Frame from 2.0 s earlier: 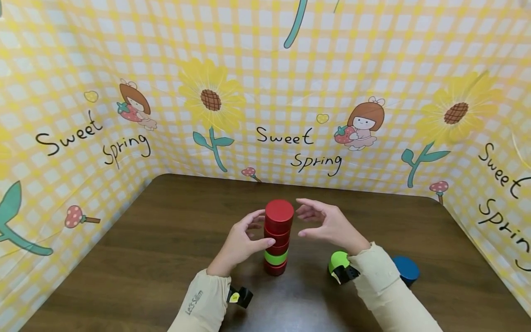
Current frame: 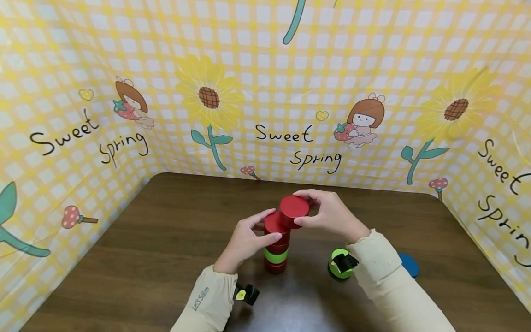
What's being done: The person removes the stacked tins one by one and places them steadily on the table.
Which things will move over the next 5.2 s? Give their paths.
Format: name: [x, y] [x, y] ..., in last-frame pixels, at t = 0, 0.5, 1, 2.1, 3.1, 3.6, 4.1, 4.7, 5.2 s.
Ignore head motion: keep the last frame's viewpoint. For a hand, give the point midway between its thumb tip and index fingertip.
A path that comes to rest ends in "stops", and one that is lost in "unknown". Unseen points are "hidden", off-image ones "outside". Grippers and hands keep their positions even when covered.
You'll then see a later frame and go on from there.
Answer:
red round tin: [294, 210] [311, 211] [319, 222] [361, 230] [408, 244] [431, 252] [446, 257] [448, 256] [442, 258]
right hand: [284, 207] [301, 208] [310, 218] [350, 226] [396, 237] [419, 246] [431, 251] [436, 250] [432, 251]

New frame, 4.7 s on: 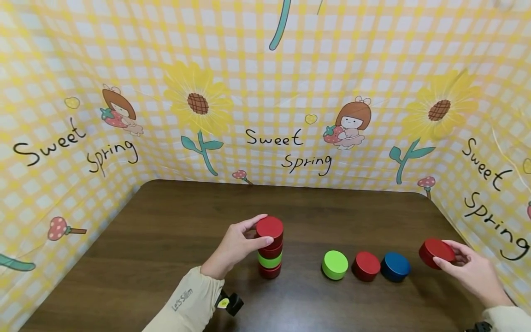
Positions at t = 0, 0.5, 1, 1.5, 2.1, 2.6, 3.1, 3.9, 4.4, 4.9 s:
red round tin: [436, 254] [431, 255] [424, 259] [422, 261] stops
right hand: [426, 248] [422, 249] [415, 254] [414, 256] [414, 257] [412, 257] [413, 259] [415, 245] [386, 236] [361, 234]

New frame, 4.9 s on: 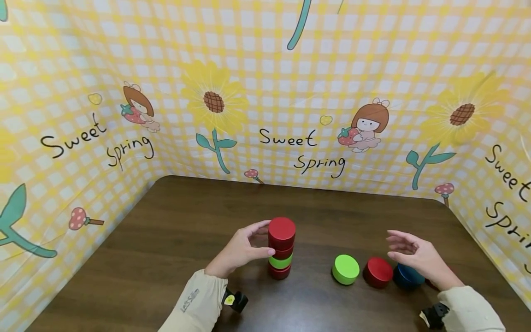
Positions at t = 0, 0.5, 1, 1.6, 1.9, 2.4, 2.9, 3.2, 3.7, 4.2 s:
red round tin: [282, 232] [282, 232] [282, 232] [282, 232] [282, 232] [282, 229] [282, 229] [283, 229] [285, 229] [297, 226]
right hand: [374, 239] [336, 232] [294, 226] [277, 221] [275, 220] [268, 223] [269, 228] [268, 230] [271, 229] [283, 228]

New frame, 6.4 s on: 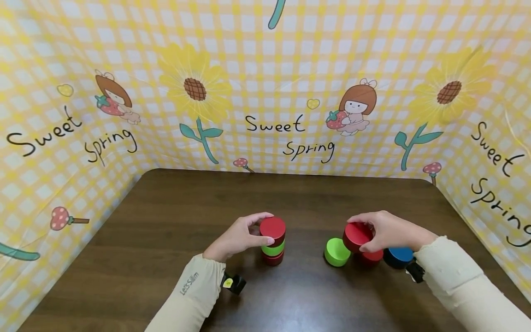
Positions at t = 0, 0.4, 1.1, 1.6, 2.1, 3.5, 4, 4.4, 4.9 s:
red round tin: [358, 236] [361, 239] [383, 243] [412, 242] [443, 244] [467, 246] [460, 251] stops
right hand: [343, 236] [346, 238] [369, 241] [398, 240] [429, 239] [455, 241] [448, 248] [445, 245] [450, 237]

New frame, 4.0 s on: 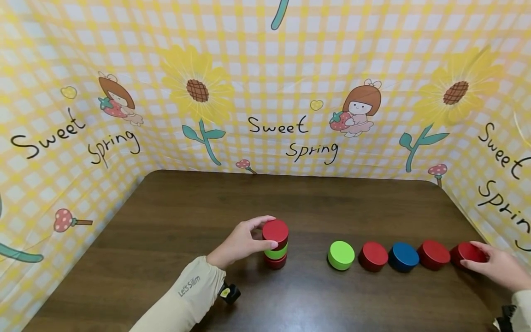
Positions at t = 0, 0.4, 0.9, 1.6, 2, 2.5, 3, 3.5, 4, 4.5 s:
red round tin: [275, 234] [275, 234] [275, 234] [275, 234] [275, 234] [275, 234] [275, 234] [275, 234] [287, 231] [308, 234]
left hand: [268, 230] [268, 230] [268, 230] [266, 236] [266, 238] stops
right hand: [455, 251] [451, 248] [456, 240] [404, 227] [356, 232] [302, 228] [268, 228] [265, 231] [276, 229] [296, 231]

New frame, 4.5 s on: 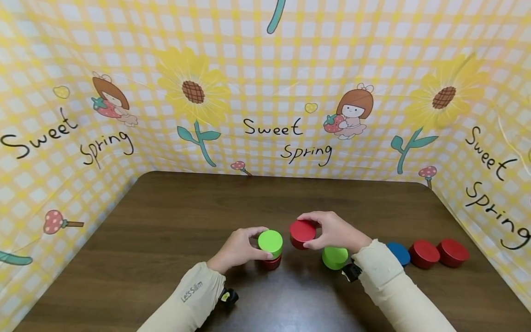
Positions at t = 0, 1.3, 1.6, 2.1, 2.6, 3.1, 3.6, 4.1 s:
red round tin: [303, 234] [303, 252] stops
red round tin: [270, 263] [270, 263] [270, 263] [270, 263] [270, 263] [263, 256] [251, 248] [238, 246]
left hand: [263, 242] [263, 242] [264, 242] [263, 243] [264, 249] [262, 256] [245, 245] [231, 243]
right hand: [291, 232] [291, 251] [291, 251] [291, 249] [266, 241] [262, 245] [266, 240] [268, 244]

